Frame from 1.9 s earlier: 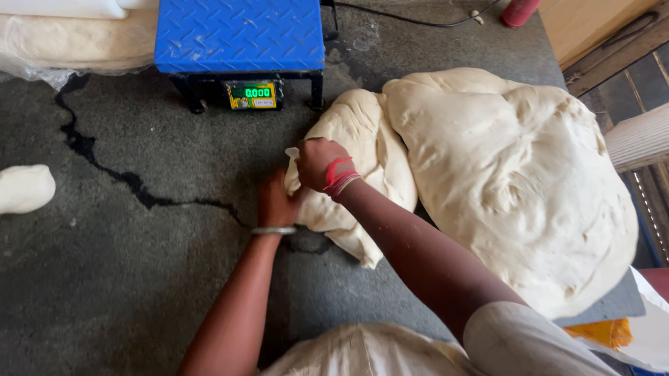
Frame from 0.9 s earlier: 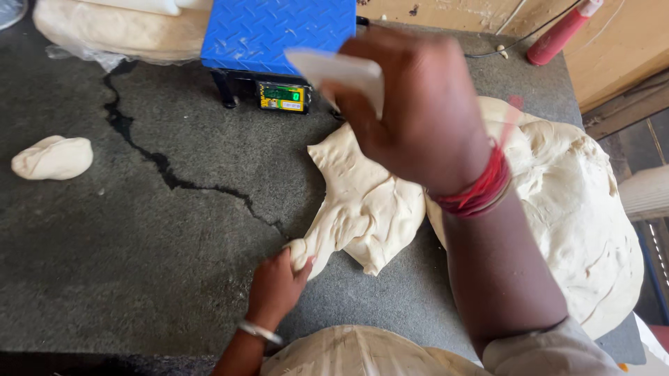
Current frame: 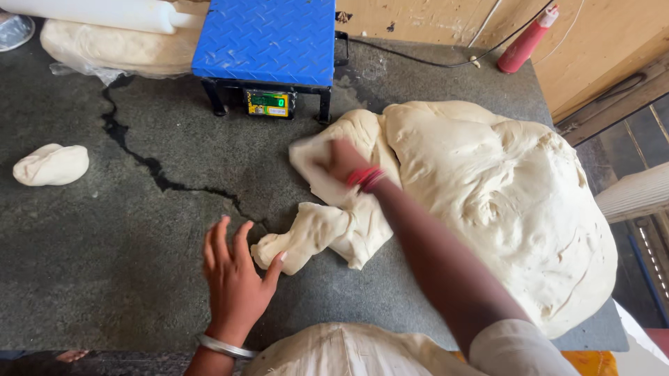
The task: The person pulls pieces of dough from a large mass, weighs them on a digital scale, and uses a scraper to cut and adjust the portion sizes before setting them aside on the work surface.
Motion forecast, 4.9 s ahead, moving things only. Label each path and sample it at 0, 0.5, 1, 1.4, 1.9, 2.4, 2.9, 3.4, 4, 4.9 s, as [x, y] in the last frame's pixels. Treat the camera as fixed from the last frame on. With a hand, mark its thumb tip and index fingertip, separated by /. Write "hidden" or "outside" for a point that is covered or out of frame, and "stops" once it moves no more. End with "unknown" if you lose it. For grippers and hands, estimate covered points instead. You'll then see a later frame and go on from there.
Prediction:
white plastic dough scraper: [317, 167] [344, 162] [381, 155] [420, 147] [387, 223] [398, 276] [398, 272] stops
oblong dough portion: [298, 238] [300, 241] [318, 261] [317, 263] [311, 276] [311, 274] [310, 270] [312, 266] [311, 260] [356, 270]
left hand: [282, 256]/[246, 222] [340, 252]/[319, 217] [330, 294]/[318, 285] [324, 302]/[317, 290] [293, 316]/[299, 298] [306, 300]/[302, 291] [311, 296]/[307, 286] [316, 289]/[310, 279] [299, 260]/[297, 258] [359, 252]/[347, 250]
right hand: [315, 163]/[320, 153] [344, 206]/[343, 200] [384, 173]/[390, 177] [415, 153]/[427, 135] [380, 216]/[385, 205] [383, 261]/[391, 250] [384, 256]/[393, 247] [387, 255]/[395, 246] [391, 254]/[399, 247] [393, 253]/[400, 240]

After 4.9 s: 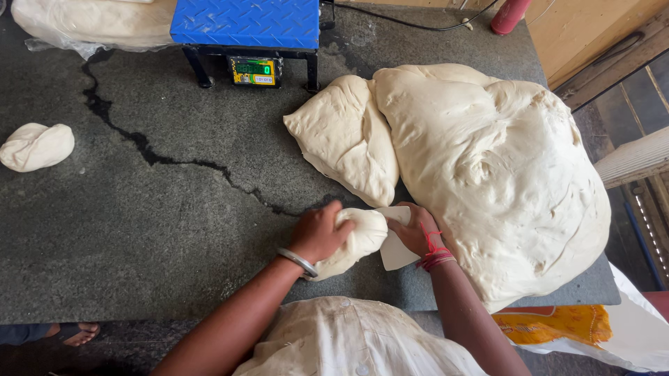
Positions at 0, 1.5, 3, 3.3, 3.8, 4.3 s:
white plastic dough scraper: [396, 238] [296, 191] [375, 236] [379, 236] [380, 235] [386, 235]
oblong dough portion: [350, 240] [303, 253] [258, 8] stops
rounded dough portion: hidden [335, 207] [335, 207] [339, 213] [336, 223] [330, 178]
left hand: [351, 220]/[340, 219] [298, 254]/[285, 247] [321, 129]/[309, 101] [334, 234]/[314, 189] [321, 240]/[315, 220] [300, 192]/[315, 145]
right hand: [386, 222]/[392, 209] [288, 170]/[297, 165] [383, 224]/[386, 219] [385, 219]/[385, 217] [384, 218]/[386, 218] [392, 220]/[390, 219]

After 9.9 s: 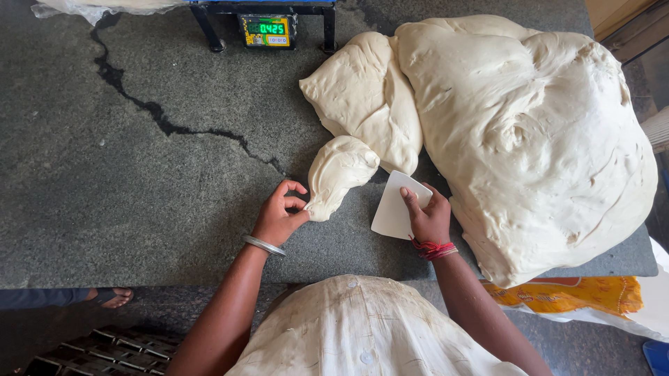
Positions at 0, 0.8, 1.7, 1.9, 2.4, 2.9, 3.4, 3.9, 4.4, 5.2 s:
white plastic dough scraper: [398, 206] [397, 205] [398, 205] [398, 205] [399, 204] [398, 203] [397, 204] [292, 121] [296, 180] [302, 184]
left hand: [308, 214]/[304, 192] [309, 213]/[305, 188] [311, 214]/[305, 187] [311, 213]/[305, 186] [313, 212]/[307, 183] [310, 210]/[304, 184] [312, 203]/[301, 190] [305, 206]/[294, 206] [273, 197]/[274, 212] [305, 228]/[311, 217]
right hand: [402, 190]/[406, 191] [402, 190]/[407, 189] [401, 189]/[406, 190] [400, 189]/[406, 189] [402, 189]/[407, 188] [402, 188]/[407, 189] [400, 191]/[407, 189] [314, 147]/[314, 124] [308, 189]/[309, 186] [301, 189]/[315, 188]

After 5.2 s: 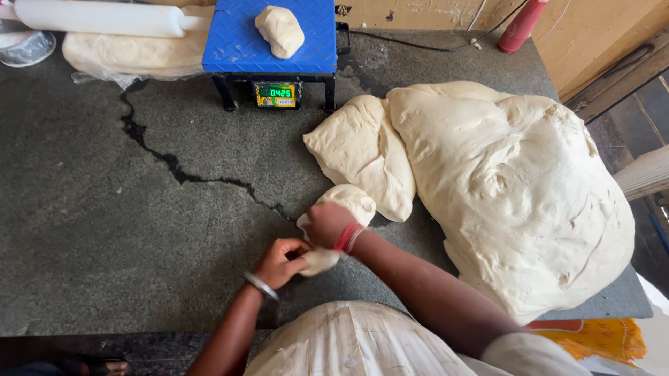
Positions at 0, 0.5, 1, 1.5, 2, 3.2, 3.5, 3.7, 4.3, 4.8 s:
white plastic dough scraper: [303, 222] [402, 273] [411, 273] [404, 266] [392, 217] [256, 220] [302, 226] [384, 265] [399, 262] [392, 257]
rounded dough portion: [348, 206] [348, 206] [348, 206] [346, 219] [335, 212] [332, 205] stops
small dough chunk: [319, 261] [262, 209] [429, 178] [429, 178] [429, 178] hidden hidden hidden hidden hidden
small dough sliver: hidden hidden hidden hidden hidden [281, 266] [259, 276] [245, 206] hidden hidden
left hand: [306, 266]/[311, 255] [240, 216]/[250, 189] [450, 224]/[443, 195] [334, 242]/[325, 219] [311, 238]/[302, 216] [283, 269]/[275, 260] [254, 276]/[255, 268] [245, 186]/[244, 192] [300, 55]/[277, 41] [293, 262]/[278, 237]
right hand: [303, 227]/[315, 226] [397, 253]/[404, 247] [410, 252]/[408, 251] [405, 248]/[406, 247] [383, 205]/[384, 200] [257, 225]/[260, 218] [292, 209]/[299, 198] [376, 248]/[379, 241] [399, 258]/[403, 255] [389, 238]/[395, 234]

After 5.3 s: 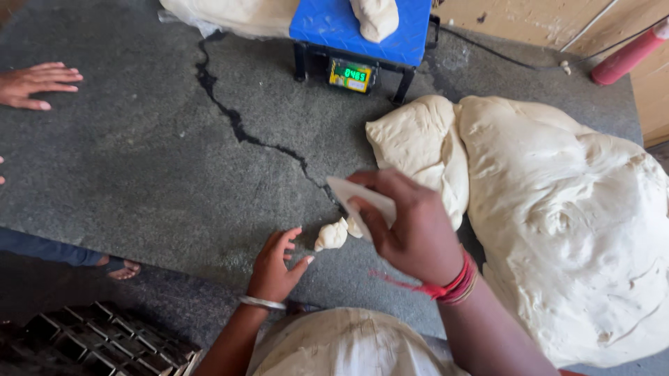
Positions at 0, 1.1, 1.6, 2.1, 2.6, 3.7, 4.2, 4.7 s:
white plastic dough scraper: [361, 204] [436, 261] [435, 267] [435, 265] hidden [453, 277] [450, 272] [506, 179]
oblong dough portion: [375, 18] [338, 3] [92, 92] [92, 92] hidden hidden hidden hidden
rounded dough portion: [355, 227] [355, 227] [355, 227] [390, 208] [368, 238] outside [379, 11] [379, 11]
small dough lump: [331, 235] [331, 235] [331, 235] [372, 181] hidden hidden hidden hidden
dough offcut: hidden hidden hidden hidden hidden [403, 210] [403, 219] [392, 222]
left hand: [310, 259]/[300, 229] [330, 18]/outside [277, 196]/[270, 192] [394, 224]/[382, 182] [373, 228]/[356, 234] outside [394, 243]/[396, 212] [371, 237]/[370, 232]
right hand: [360, 205]/[355, 184] [441, 257]/[440, 255] [442, 248]/[441, 247] [442, 246]/[440, 247] [377, 194]/[380, 190] [450, 255]/[454, 254] [447, 251]/[452, 251] [510, 177]/[518, 157]

